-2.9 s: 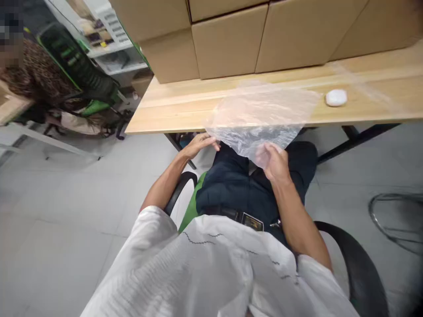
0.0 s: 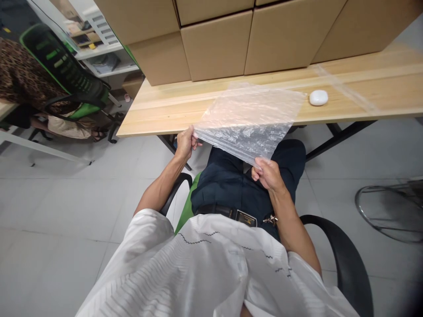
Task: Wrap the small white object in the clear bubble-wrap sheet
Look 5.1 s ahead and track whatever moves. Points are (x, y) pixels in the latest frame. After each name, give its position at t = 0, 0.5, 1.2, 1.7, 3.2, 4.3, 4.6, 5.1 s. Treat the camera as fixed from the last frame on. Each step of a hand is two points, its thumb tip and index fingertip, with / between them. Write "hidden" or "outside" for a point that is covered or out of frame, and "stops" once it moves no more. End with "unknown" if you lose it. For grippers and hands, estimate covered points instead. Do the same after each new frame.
left hand: (193, 115)/(195, 137) (200, 118)/(204, 140) (222, 145)/(217, 151) (221, 146)/(215, 150) (228, 152)/(221, 156) (227, 141)/(217, 153) (227, 139)/(217, 151) (225, 138)/(218, 148)
right hand: (255, 159)/(261, 170) (256, 158)/(261, 170) (257, 159)/(260, 170) (258, 159)/(255, 169) (224, 150)/(220, 156) (221, 152)/(223, 156) (221, 154)/(225, 159) (224, 157)/(229, 161)

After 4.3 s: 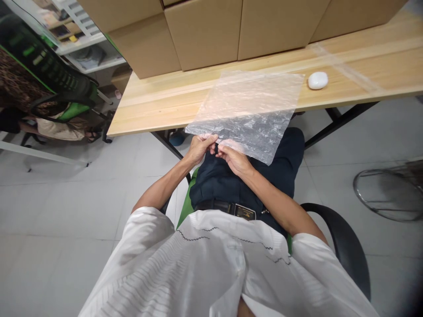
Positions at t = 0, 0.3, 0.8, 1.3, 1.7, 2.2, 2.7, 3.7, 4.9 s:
clear bubble-wrap sheet: (247, 111) (246, 111) (246, 111) (245, 110) (244, 110) (244, 109) (244, 109) (245, 109) (229, 120)
left hand: (221, 135)/(213, 147) (222, 133)/(212, 145) (219, 131)/(213, 142) (219, 130)/(213, 141) (217, 126)/(210, 139) (217, 126)/(210, 138) (218, 121)/(211, 133) (214, 134)/(211, 138) (181, 129)/(176, 138)
right hand: (216, 146)/(219, 150) (216, 149)/(221, 153) (220, 151)/(225, 155) (225, 152)/(229, 155) (227, 152)/(232, 156) (247, 135)/(253, 139) unknown

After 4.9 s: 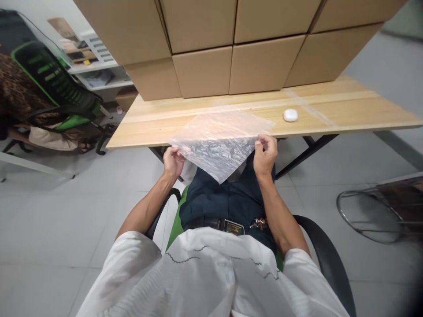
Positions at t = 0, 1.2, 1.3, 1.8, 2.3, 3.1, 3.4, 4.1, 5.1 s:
clear bubble-wrap sheet: (221, 141) (211, 141) (210, 141) (205, 146) (206, 145) (211, 144) (211, 144) (213, 152) (217, 122)
left hand: (179, 147)/(174, 154) (168, 138)/(163, 146) (168, 137)/(164, 147) (162, 137)/(156, 149) (167, 139)/(164, 148) (169, 136)/(169, 145) (172, 137)/(171, 145) (170, 138)/(172, 146) (167, 108)/(168, 109)
right hand: (257, 142)/(256, 138) (256, 139)/(253, 146) (254, 136)/(253, 143) (257, 147)/(248, 152) (248, 141)/(248, 152) (257, 145)/(249, 154) (258, 137)/(252, 147) (250, 137)/(248, 144) (261, 103)/(257, 99)

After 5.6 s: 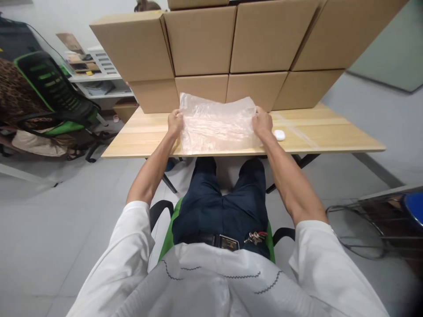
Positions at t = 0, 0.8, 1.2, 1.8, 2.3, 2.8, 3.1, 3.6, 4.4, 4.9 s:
clear bubble-wrap sheet: (218, 126) (222, 135) (224, 136) (228, 137) (229, 139) (232, 138) (235, 137) (235, 136) stops
small white rounded case: (280, 135) (279, 135) (278, 135) (218, 128) (200, 138) (201, 138) (201, 138) (202, 136) (203, 138) (209, 136)
left hand: (186, 112)/(183, 112) (196, 141)/(197, 140) (196, 142)/(195, 137) (206, 150)/(201, 144) (200, 155)/(205, 152) (192, 160)/(199, 145) (196, 153)/(202, 146) (194, 149)/(200, 147) (195, 145)/(201, 142) (206, 140)/(210, 139)
right hand: (252, 110)/(250, 112) (269, 133)/(270, 131) (271, 134)/(277, 131) (215, 128)/(214, 122) (199, 139)/(200, 133) (204, 137)/(202, 133) (204, 138)/(202, 134) (203, 140)/(204, 134) (206, 138)/(206, 136) (209, 136)/(206, 139)

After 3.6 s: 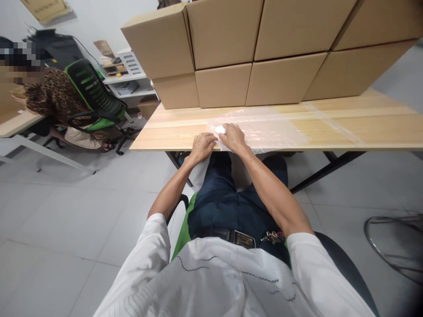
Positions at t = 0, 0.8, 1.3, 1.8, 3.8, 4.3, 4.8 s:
small white rounded case: (220, 129) (222, 131) (228, 129) (232, 129) (231, 134) stops
left hand: (211, 143)/(218, 141) (213, 139)/(219, 136) (224, 133)/(229, 133) (230, 134)/(233, 119) (233, 139)/(233, 130) (234, 138)/(235, 131) (231, 132)/(234, 135)
right hand: (221, 133)/(222, 128) (225, 131)/(224, 130) (228, 130)/(224, 133) (231, 122)/(231, 131) (235, 139)/(231, 133) (234, 145)/(231, 141) (234, 144)/(233, 136)

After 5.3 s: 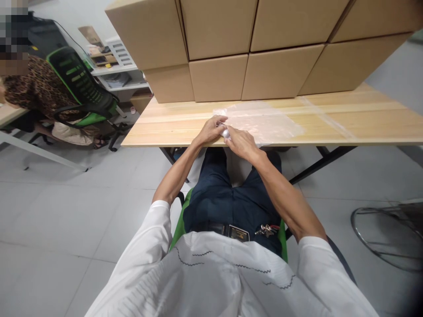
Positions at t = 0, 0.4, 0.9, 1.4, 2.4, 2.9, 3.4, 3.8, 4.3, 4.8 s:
small white rounded case: (226, 133) (225, 132) (221, 132) (220, 133) (218, 133) (218, 132) (219, 133) (219, 133) (226, 135) (237, 137)
left hand: (224, 128)/(227, 120) (223, 128)/(226, 119) (222, 127)/(227, 119) (223, 126)/(225, 120) (224, 123)/(221, 119) (220, 117)/(221, 119) (227, 124)/(226, 124) (232, 115)/(228, 120) (223, 134)/(226, 128) (237, 144)/(238, 133)
right hand: (226, 139)/(225, 130) (227, 138)/(223, 128) (223, 136)/(219, 127) (220, 137)/(218, 133) (220, 138)/(217, 135) (220, 138)/(215, 135) (219, 138)/(216, 135) (219, 137)/(215, 130) (226, 139)/(221, 133) (237, 143)/(235, 129)

